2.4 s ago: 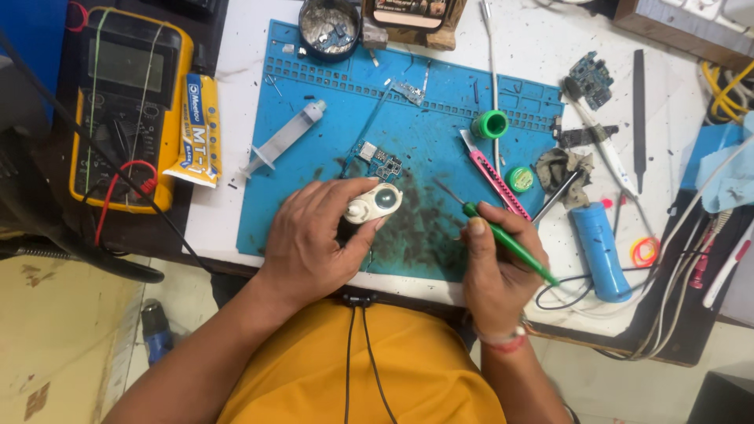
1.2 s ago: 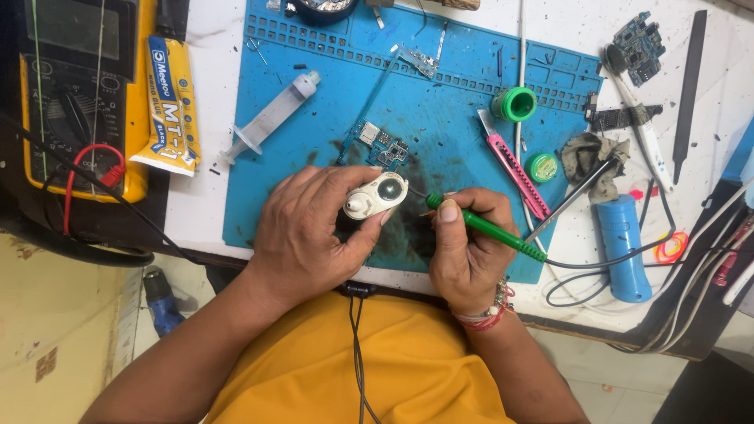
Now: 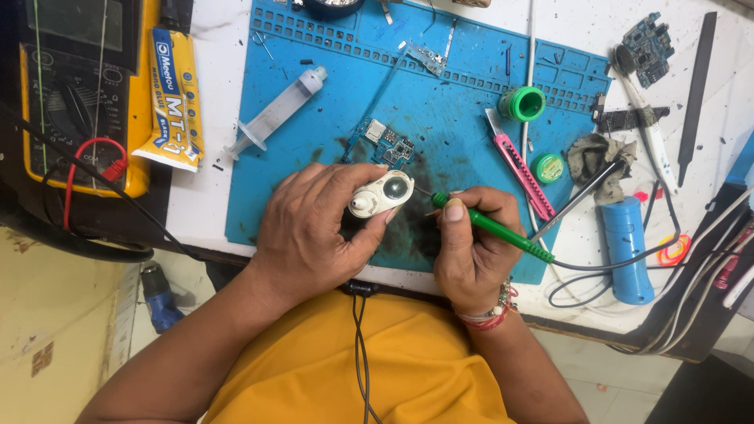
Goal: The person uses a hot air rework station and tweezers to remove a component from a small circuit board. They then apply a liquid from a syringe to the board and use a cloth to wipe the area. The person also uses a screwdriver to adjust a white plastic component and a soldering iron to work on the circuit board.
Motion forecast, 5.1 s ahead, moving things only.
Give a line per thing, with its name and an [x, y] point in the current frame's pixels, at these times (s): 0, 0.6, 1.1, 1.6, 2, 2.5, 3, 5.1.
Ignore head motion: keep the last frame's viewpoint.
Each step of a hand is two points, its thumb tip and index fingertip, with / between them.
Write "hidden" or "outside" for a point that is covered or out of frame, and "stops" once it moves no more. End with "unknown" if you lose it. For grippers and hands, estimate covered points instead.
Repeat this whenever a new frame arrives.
white plastic magnifier loupe: [382, 194] [381, 194] [381, 194] [381, 192] [381, 192] [382, 194] [379, 203] [354, 219]
green soldering iron: [490, 225] [489, 224] [490, 225] [490, 225] [492, 225] [498, 227] [551, 294] hidden
left hand: [388, 213]/[379, 172] [387, 213]/[378, 172] [387, 213]/[378, 171] [386, 213]/[378, 171] [385, 213]/[378, 170] [387, 213]/[379, 171] [384, 222]/[377, 184] [367, 235]/[358, 187]
right hand: [455, 204]/[460, 198] [452, 202]/[456, 198] [454, 204]/[458, 198] [454, 202]/[458, 198] [456, 202]/[462, 197] [464, 205]/[471, 199] [524, 260]/[519, 264] outside

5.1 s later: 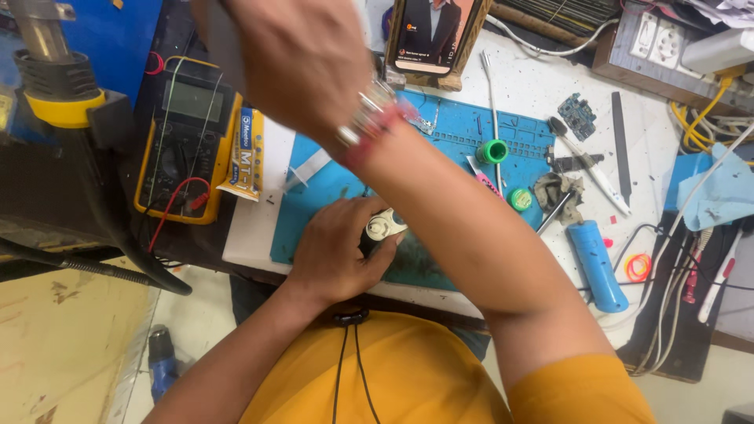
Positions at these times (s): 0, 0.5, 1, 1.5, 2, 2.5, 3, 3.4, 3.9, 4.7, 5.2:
white plastic magnifier loupe: [385, 225] [438, 364] [358, 186] [356, 187] [358, 188] [345, 199] [338, 204] [340, 202] [338, 203] [338, 204] [345, 199]
dark grey soldering iron: [224, 41] [594, 193] [497, 288] [499, 293] [485, 287] [508, 286] [503, 284] [509, 280] [500, 294] [512, 284] [515, 298]
left hand: [394, 239]/[389, 200] [416, 381]/[440, 344] [371, 204]/[361, 169] [366, 205]/[353, 168] [370, 206]/[355, 167] [351, 215]/[341, 177] [348, 222]/[331, 182] [348, 218]/[330, 186] [348, 218]/[329, 185] [346, 221]/[330, 187] [351, 215]/[336, 183]
right hand: [244, 33]/[244, 28] [595, 178]/[600, 176] [478, 264]/[485, 256] [476, 263]/[482, 259] [465, 266]/[469, 253] [482, 258]/[488, 249] [478, 257]/[483, 251] [486, 250]/[495, 248] [471, 273]/[474, 259] [486, 257]/[487, 260] [482, 263]/[483, 268]

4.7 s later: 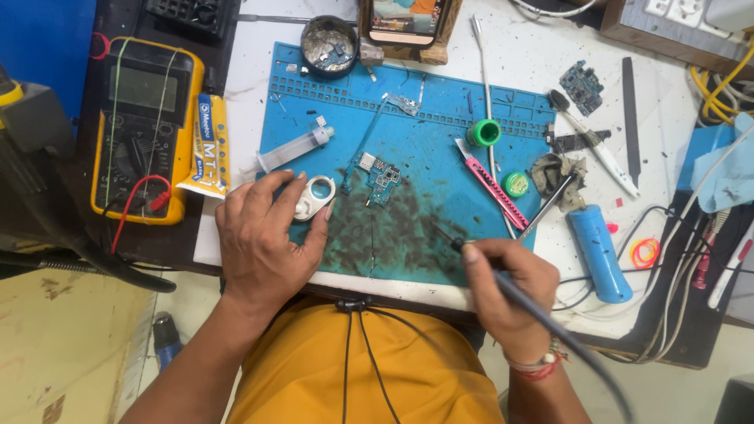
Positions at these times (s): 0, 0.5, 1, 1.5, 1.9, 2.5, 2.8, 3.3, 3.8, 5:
white plastic magnifier loupe: [312, 198] [316, 193] [379, 206] [371, 210] [367, 199] [366, 198] [386, 209] stops
dark grey soldering iron: [502, 280] [505, 296] [488, 233] [464, 241] [470, 238] [468, 241] [467, 242] stops
left hand: [322, 215]/[302, 179] [324, 210]/[305, 176] [386, 222]/[376, 188] [380, 225]/[370, 192] [381, 213]/[366, 182] [380, 214]/[365, 181] [392, 225]/[385, 192] [393, 226]/[385, 196] stops
right hand: [473, 251]/[476, 253] [470, 257]/[472, 263] [459, 219]/[467, 208] [433, 225]/[443, 220] [442, 220]/[452, 218] [438, 224]/[448, 221] stops

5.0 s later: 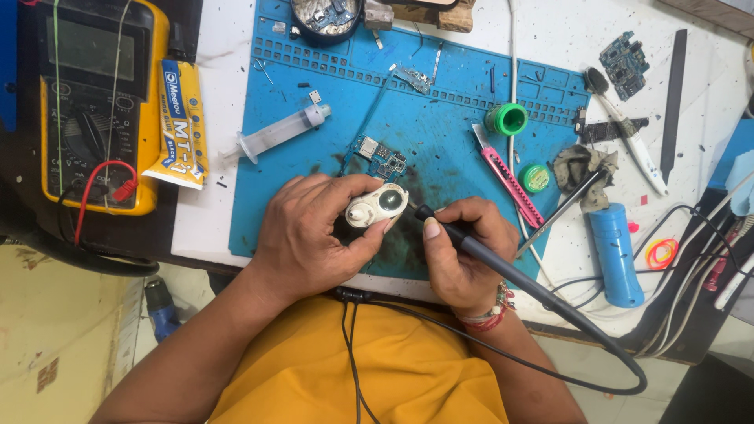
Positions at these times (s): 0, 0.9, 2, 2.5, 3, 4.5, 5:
white plastic magnifier loupe: [377, 206] [378, 205] [378, 206] [379, 206] [378, 206] [267, 194] [274, 180]
dark grey soldering iron: [467, 244] [465, 243] [467, 243] [468, 244] [471, 246] [290, 159] hidden
left hand: [386, 222]/[377, 190] [387, 223]/[377, 189] [387, 222]/[379, 189] [388, 223]/[380, 189] [387, 222]/[379, 189] [273, 241]/[234, 200] [235, 332]/[204, 316]
right hand: [433, 219]/[446, 217] [431, 218]/[444, 216] [431, 220]/[446, 217] [431, 219]/[445, 216] [435, 220]/[449, 216] [256, 111]/[247, 73] outside

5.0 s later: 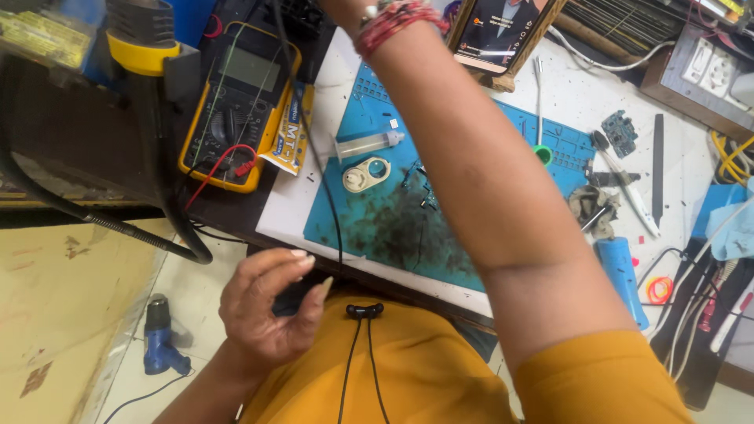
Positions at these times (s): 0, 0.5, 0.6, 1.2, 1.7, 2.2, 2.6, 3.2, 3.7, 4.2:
clear plastic syringe: [366, 144] [366, 144] [366, 144] [367, 126] [396, 202] [410, 224] [412, 224] [421, 234] [424, 234] [427, 239]
metal tweezers: [593, 219] [593, 219] [593, 219] [590, 222] [718, 276] [598, 259] [678, 282] [523, 278] [533, 285] [543, 290]
dirty grey cloth: [595, 210] [595, 210] [595, 210] [595, 210] [687, 211] [585, 205] [567, 201] stops
left hand: [320, 285]/[304, 262] [390, 257]/[396, 228] [373, 220]/[376, 188] [379, 140]/[372, 124] [412, 216]/[407, 188] [426, 236]/[422, 212] [427, 239]/[423, 213] [429, 245]/[426, 218] [429, 245]/[426, 220] [430, 248]/[429, 224]
right hand: [349, 22]/[353, 17] [358, 41]/[372, 28] [429, 115]/[445, 90] [566, 230]/[576, 243] [709, 287]/[721, 280] [564, 220]/[568, 229] [669, 239]/[617, 221] [473, 268]/[479, 241] [476, 269]/[482, 251] [479, 271]/[486, 255]

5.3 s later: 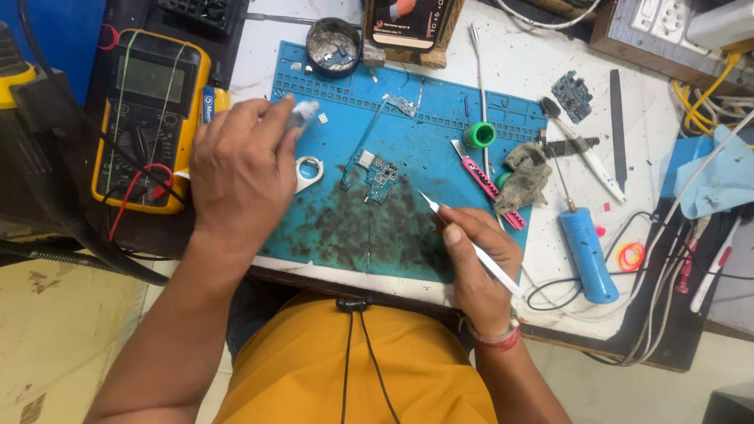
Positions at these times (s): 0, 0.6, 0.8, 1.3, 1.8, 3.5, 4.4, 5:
clear plastic syringe: [296, 118] [285, 129] stops
metal tweezers: [474, 247] [447, 244] [443, 247] stops
left hand: [296, 136]/[289, 101] [381, 224]/[373, 194] [381, 225]/[374, 196] stops
right hand: [447, 228]/[442, 211] [420, 224]/[425, 215] [417, 228]/[420, 219] stops

